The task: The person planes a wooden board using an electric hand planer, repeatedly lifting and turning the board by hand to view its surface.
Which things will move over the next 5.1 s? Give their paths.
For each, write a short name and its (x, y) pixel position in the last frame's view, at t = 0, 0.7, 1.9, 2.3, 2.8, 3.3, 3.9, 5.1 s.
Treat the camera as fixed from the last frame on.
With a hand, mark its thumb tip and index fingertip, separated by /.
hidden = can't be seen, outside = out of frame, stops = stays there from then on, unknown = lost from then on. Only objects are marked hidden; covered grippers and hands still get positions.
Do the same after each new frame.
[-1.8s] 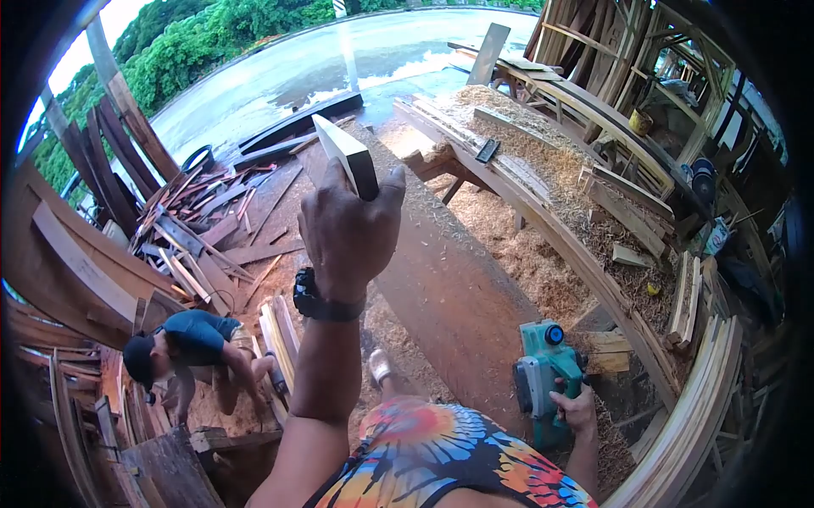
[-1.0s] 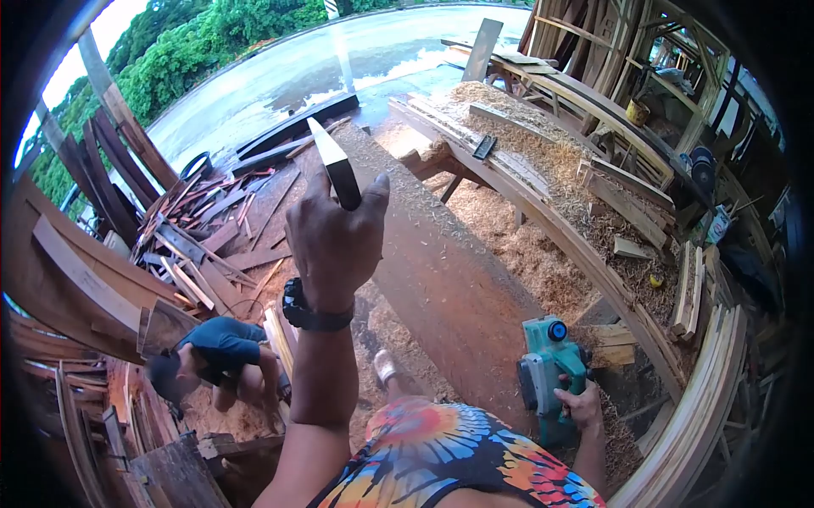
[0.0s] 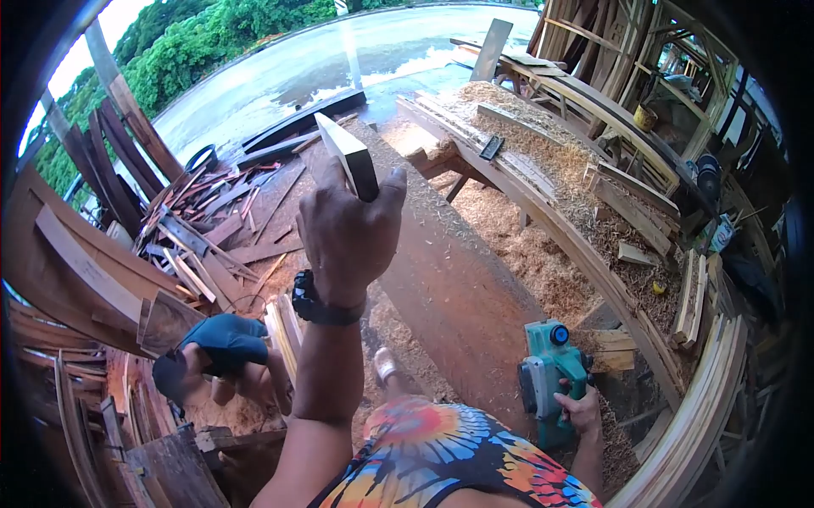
long pale wooden board: (341, 144) (343, 165) (380, 242) (375, 228) (371, 221) (367, 208) (368, 243) (314, 185)
teal electric hand planer: (552, 378) (552, 377) (498, 353) (435, 321) (411, 298) (366, 236) (356, 196) (575, 436)
left hand: (396, 174)/(369, 182) (412, 206)/(375, 194) (409, 265)/(396, 248) (362, 193)/(367, 198) (356, 179)/(362, 189) (346, 181)/(361, 191) (363, 261)/(367, 257) (364, 228)/(334, 221)
right hand: (558, 398)/(563, 385) (558, 396)/(563, 382) (539, 369)/(523, 371) (445, 345)/(455, 356) (413, 321)/(433, 338) (367, 233)/(383, 254) (351, 173)/(364, 187) (592, 431)/(593, 427)

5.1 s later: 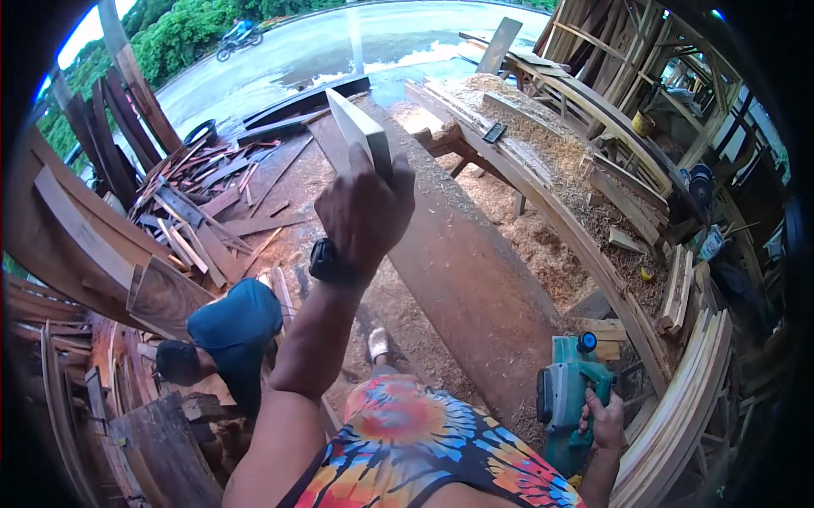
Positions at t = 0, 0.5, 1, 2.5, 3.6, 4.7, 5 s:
long pale wooden board: (352, 124) (359, 116) (364, 110) (393, 211) (392, 198) (378, 176) (377, 179)
teal electric hand planer: (572, 396) (576, 400) (575, 400) (500, 337) (451, 305) (430, 261) (421, 244)
left hand: (397, 160)/(367, 156) (402, 144)/(372, 150) (399, 140)/(369, 147) (415, 249)/(409, 228) (391, 197)/(390, 191) (367, 194)/(379, 200) (350, 197)/(376, 201)
right hand: (589, 390)/(589, 389) (591, 395)/(591, 395) (588, 396)/(589, 395) (523, 369)/(524, 363) (455, 341)/(467, 334) (431, 286)/(441, 283) (421, 263)/(431, 261)

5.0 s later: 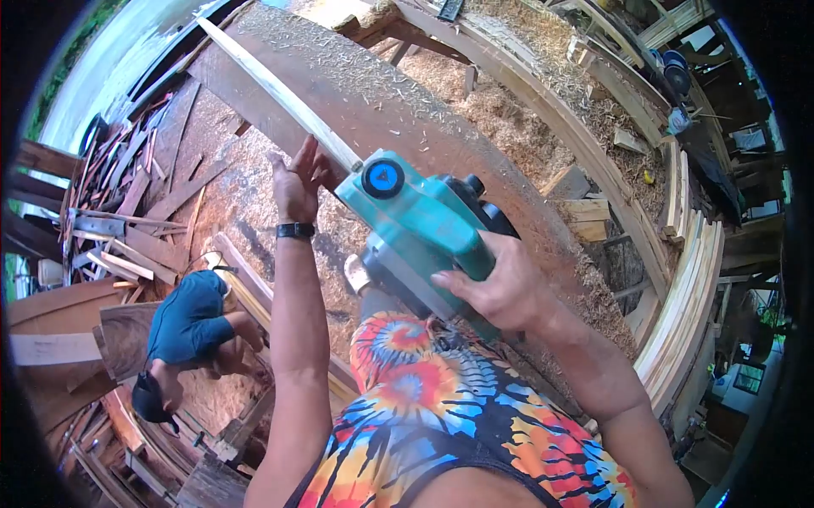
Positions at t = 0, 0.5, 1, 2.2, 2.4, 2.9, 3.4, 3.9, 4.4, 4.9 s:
long pale wooden board: (309, 132) (289, 127) (289, 127) (230, 61) (216, 51) (213, 46) (212, 36) (208, 46) (354, 152) (337, 158)
teal electric hand planer: (426, 235) (359, 204) (311, 141) (207, 17) (193, 12) (181, 8) (184, 3) outside (610, 273) (603, 327)
left hand: (270, 152)/(308, 139) (384, 250)/(394, 240) (447, 299)/(439, 282) (313, 109)/(307, 107) (297, 95)/(291, 98) (303, 107)/(281, 107) (300, 107)/(282, 108) (262, 130)/(270, 144) (364, 180)/(348, 159) (481, 314)/(438, 261)
right hand: (441, 278)/(447, 257) (371, 205)/(378, 186) (304, 137)/(321, 128) (211, 40)/(228, 41) (202, 34)/(218, 34) (181, 22)/(201, 19) (166, 12)/(184, 9) (262, 27)/(272, 14) (584, 292)/(586, 276) (593, 323)/(596, 308)

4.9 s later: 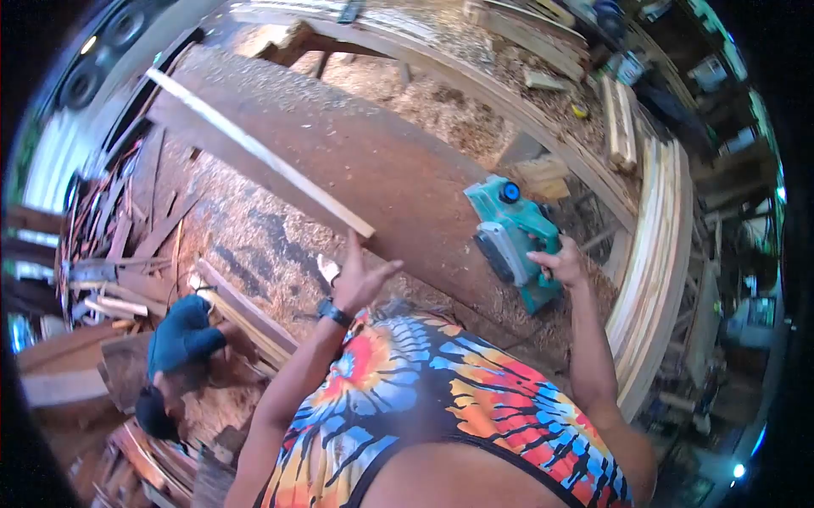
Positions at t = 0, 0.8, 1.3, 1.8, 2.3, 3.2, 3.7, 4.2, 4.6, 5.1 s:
long pale wooden board: (248, 152) (232, 155) (164, 137) (138, 111) (131, 105) (132, 98) (136, 98) (221, 167) (206, 159) (158, 105)
teal electric hand planer: (514, 241) (523, 272) stops
left hand: (400, 263)/(353, 223) (358, 266)/(343, 244) (208, 241)/(208, 187) (117, 228)/(148, 162) (89, 216)/(129, 150) (73, 208)/(128, 133) (89, 210)/(127, 143) (276, 252)/(287, 244) (264, 243)/(256, 234) (209, 141)/(170, 136)
right hand: (530, 255)/(533, 241) (351, 248)/(352, 205) (188, 225)/(206, 182) (116, 180)/(164, 162) (92, 170)/(146, 143) (97, 149)/(145, 137) (100, 149)/(148, 134) (325, 247)/(314, 236) (314, 222)/(294, 238) (203, 151)/(171, 176)

